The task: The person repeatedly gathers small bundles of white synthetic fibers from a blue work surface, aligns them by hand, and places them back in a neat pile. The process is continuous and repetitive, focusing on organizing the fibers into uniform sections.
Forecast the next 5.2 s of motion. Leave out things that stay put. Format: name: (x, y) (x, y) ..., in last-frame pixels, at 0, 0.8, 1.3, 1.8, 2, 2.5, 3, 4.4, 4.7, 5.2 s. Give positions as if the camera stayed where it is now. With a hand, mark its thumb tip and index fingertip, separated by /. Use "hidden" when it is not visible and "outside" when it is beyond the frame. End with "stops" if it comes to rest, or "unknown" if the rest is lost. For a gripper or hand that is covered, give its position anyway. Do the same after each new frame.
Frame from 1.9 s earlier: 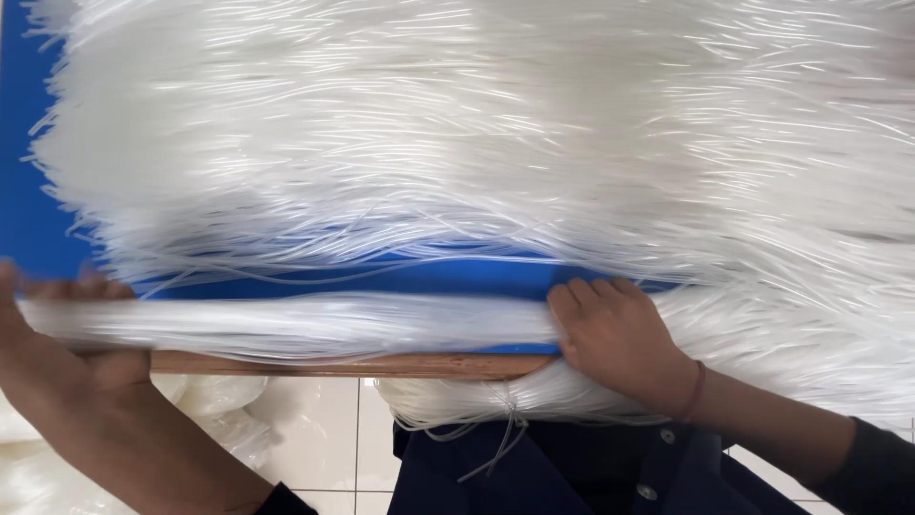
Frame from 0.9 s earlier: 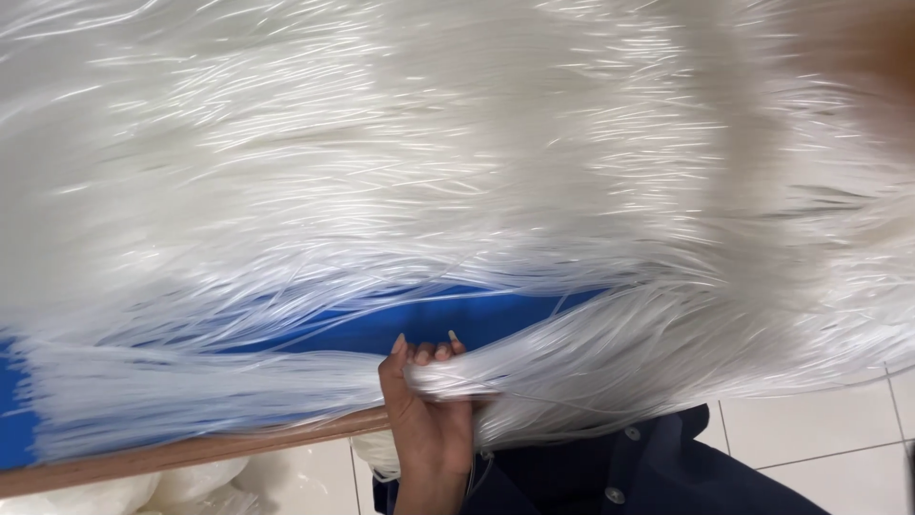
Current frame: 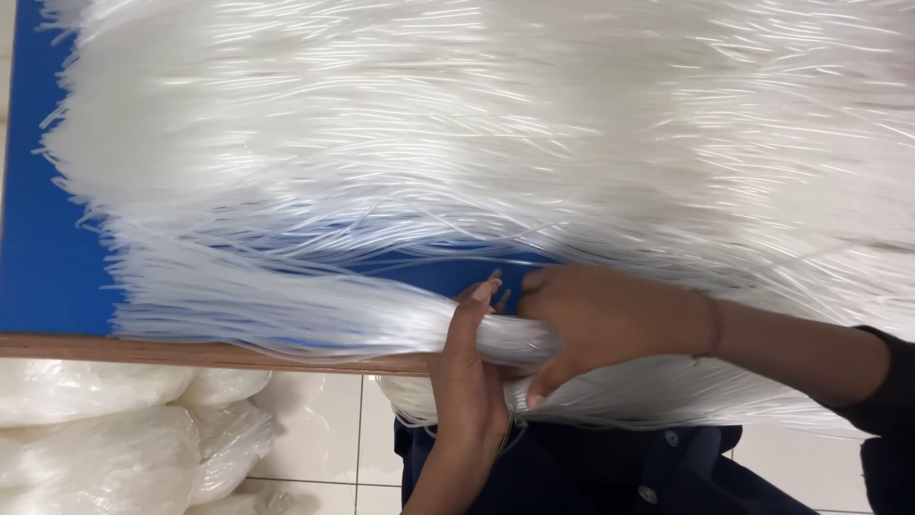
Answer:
single white tying strand: hidden (518, 377) (519, 382) (521, 381) (524, 350) (530, 325) (511, 324) (522, 339) (521, 322) (522, 343)
left hand: (477, 291)/(488, 281) (519, 384)/(532, 409) (522, 408)/(525, 441) (521, 349)/(513, 348) (498, 313)/(485, 322) (526, 339)/(530, 328) (512, 343)/(499, 325) (530, 387)/(520, 386) (497, 346)/(512, 337) (525, 355)/(526, 338)
right hand: (539, 409)/(535, 334) (506, 361)/(573, 327) (548, 395)/(525, 350) (525, 438)/(503, 413) (536, 438)/(511, 411) (533, 315)/(524, 296) (512, 338)/(507, 314) (519, 298)/(513, 295) (531, 329)/(541, 320) (528, 340)/(517, 330)

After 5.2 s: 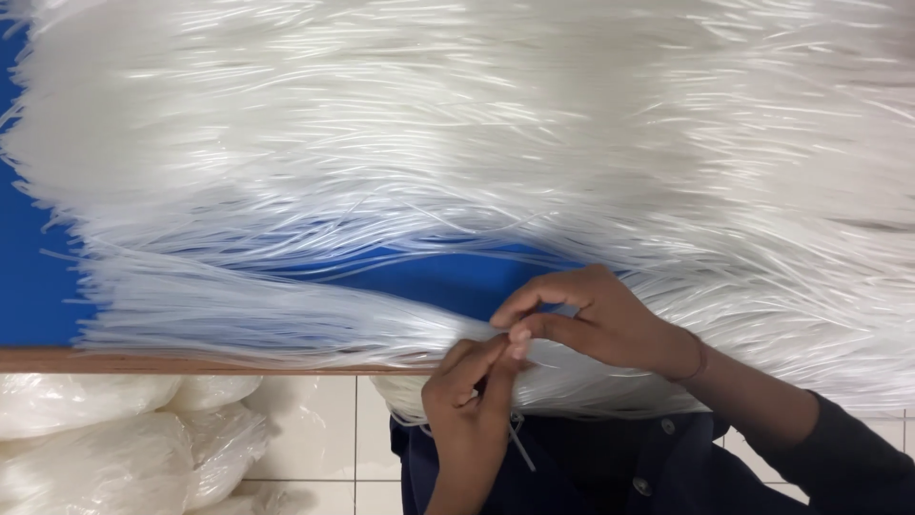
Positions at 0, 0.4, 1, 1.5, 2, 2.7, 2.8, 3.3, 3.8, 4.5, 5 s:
tied bundle of white fibers: (508, 340) (508, 340) (508, 340) (508, 340) (508, 340) (508, 340) (508, 340) (505, 355) (524, 382) stops
single white tying strand: (515, 345) (503, 335) (511, 345) (509, 342) (509, 322) (507, 335) (506, 347) (503, 383) stops
left hand: (517, 353)/(519, 335) (508, 350)/(504, 336) (498, 351)/(496, 339) (505, 343)/(499, 333) (507, 341)/(495, 330) (497, 362)/(503, 365) (502, 390)/(500, 392) (488, 325)/(475, 339) (499, 316)/(497, 298) (460, 304)/(479, 289) (460, 303)/(476, 299)
right hand: (520, 337)/(509, 328) (516, 347)/(508, 335) (519, 347)/(517, 344) (514, 343)/(490, 313) (507, 336)/(506, 309) (517, 320)/(508, 311) (513, 311)/(510, 304) (517, 301)/(522, 286) (522, 282)/(534, 275) (523, 318)/(529, 310) (547, 264)/(533, 254)

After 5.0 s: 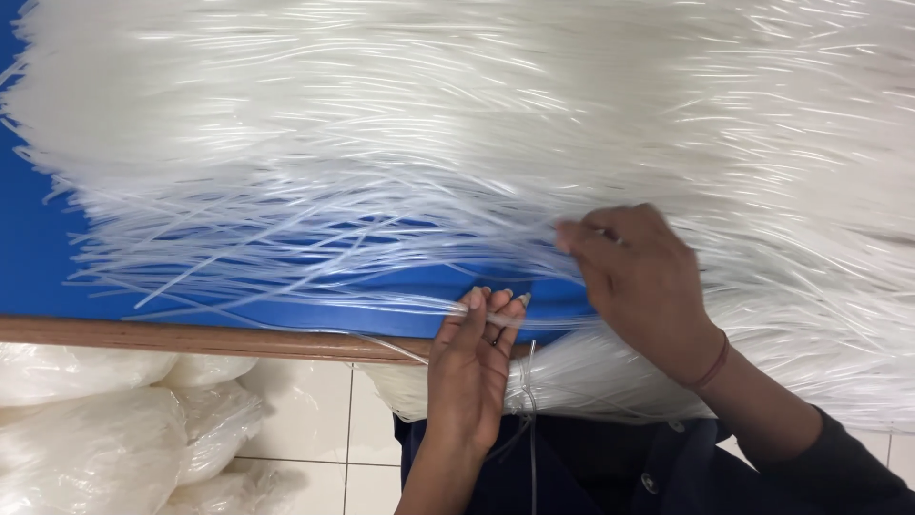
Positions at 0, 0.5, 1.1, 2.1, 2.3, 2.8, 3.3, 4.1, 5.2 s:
loose bundle of white fibers: (493, 313) (494, 320) (495, 323) (497, 326) (500, 328) (497, 334) stops
left hand: (473, 298)/(488, 294) (473, 300)/(488, 294) (472, 298)/(487, 291) (464, 302)/(482, 299) (465, 298)/(485, 289) (459, 305)/(483, 299) (464, 303)/(485, 283) (453, 312)/(475, 309) (459, 309)/(475, 306)
right hand: (567, 262)/(552, 251) (537, 300)/(543, 289) (543, 284)/(545, 279) (536, 302)/(544, 292) (554, 276)/(550, 274) (545, 277)/(552, 279) (537, 290)/(552, 284) (536, 306)/(536, 282) (527, 296)/(530, 287)

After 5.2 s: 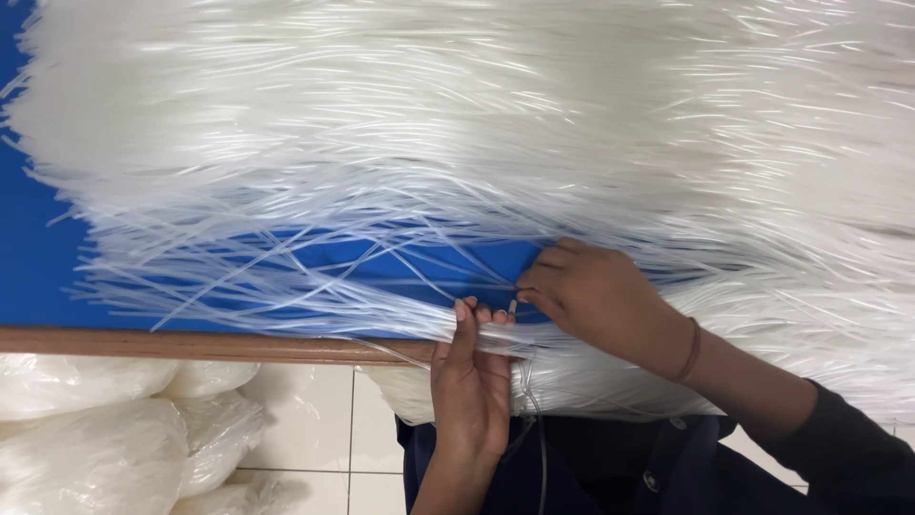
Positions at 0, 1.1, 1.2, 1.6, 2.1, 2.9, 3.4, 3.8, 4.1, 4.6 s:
right hand: (526, 297)/(528, 289) (542, 300)/(536, 298) (558, 272)/(552, 267) (527, 299)/(536, 286) (531, 296)/(538, 289) (534, 319)/(534, 305) (550, 286)/(547, 287) (556, 253)/(554, 248) (531, 325)/(539, 313) (536, 278)/(546, 259)

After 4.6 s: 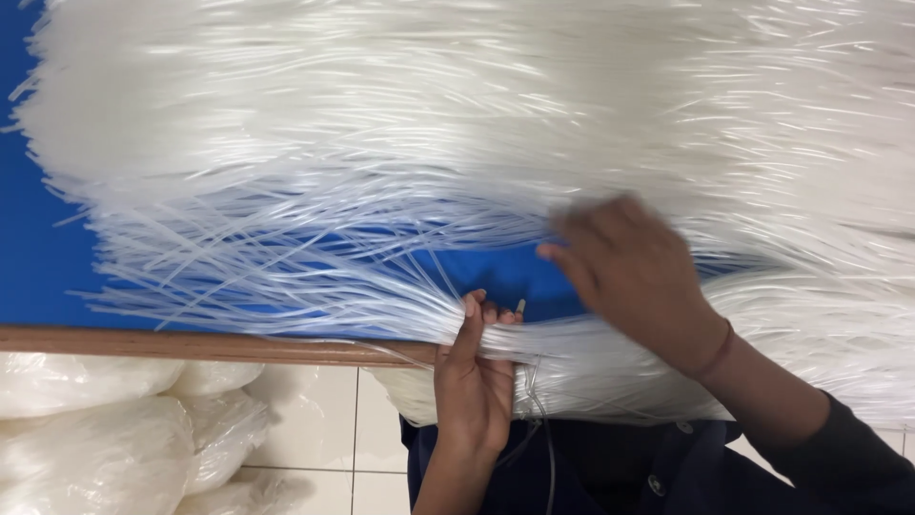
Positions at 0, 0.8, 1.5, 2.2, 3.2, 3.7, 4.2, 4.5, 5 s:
right hand: (539, 279)/(549, 260) (545, 272)/(555, 266) (534, 329)/(542, 318) (543, 297)/(544, 277) (542, 302)/(557, 292) (539, 288)/(546, 281) (554, 275)/(553, 275) (535, 308)/(542, 286) (543, 309)/(547, 297)

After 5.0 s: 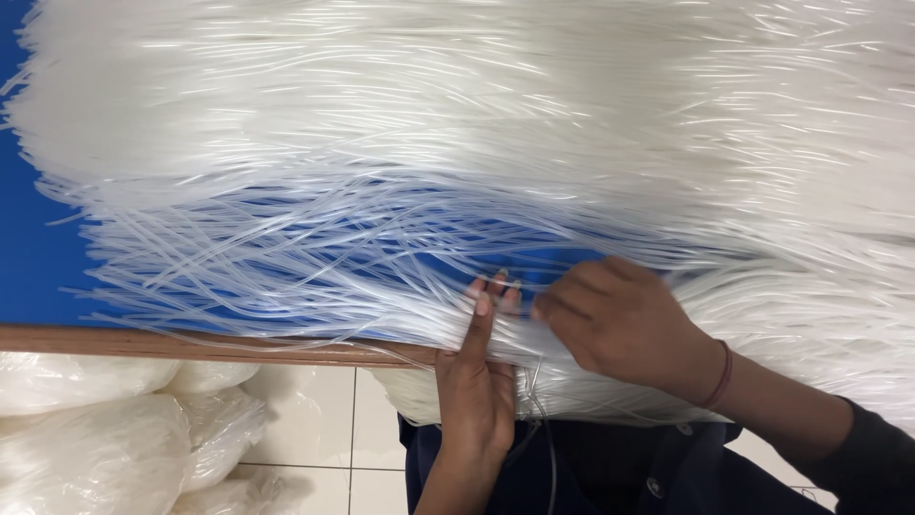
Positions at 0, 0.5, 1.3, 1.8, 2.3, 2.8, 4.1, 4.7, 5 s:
left hand: (484, 302)/(481, 283) (496, 302)/(485, 282) (484, 300)/(485, 292) (483, 302)/(485, 289) (482, 298)/(486, 287) (483, 299)/(486, 295) (484, 299)/(486, 294) (471, 296)/(479, 294) (468, 301)/(482, 313)
right hand: (545, 310)/(550, 299) (552, 274)/(561, 271) (536, 304)/(543, 288) (548, 310)/(559, 302) (550, 293)/(553, 287) (539, 278)/(547, 267) (537, 284)/(539, 270) (549, 269)/(552, 267) (526, 299)/(535, 314)

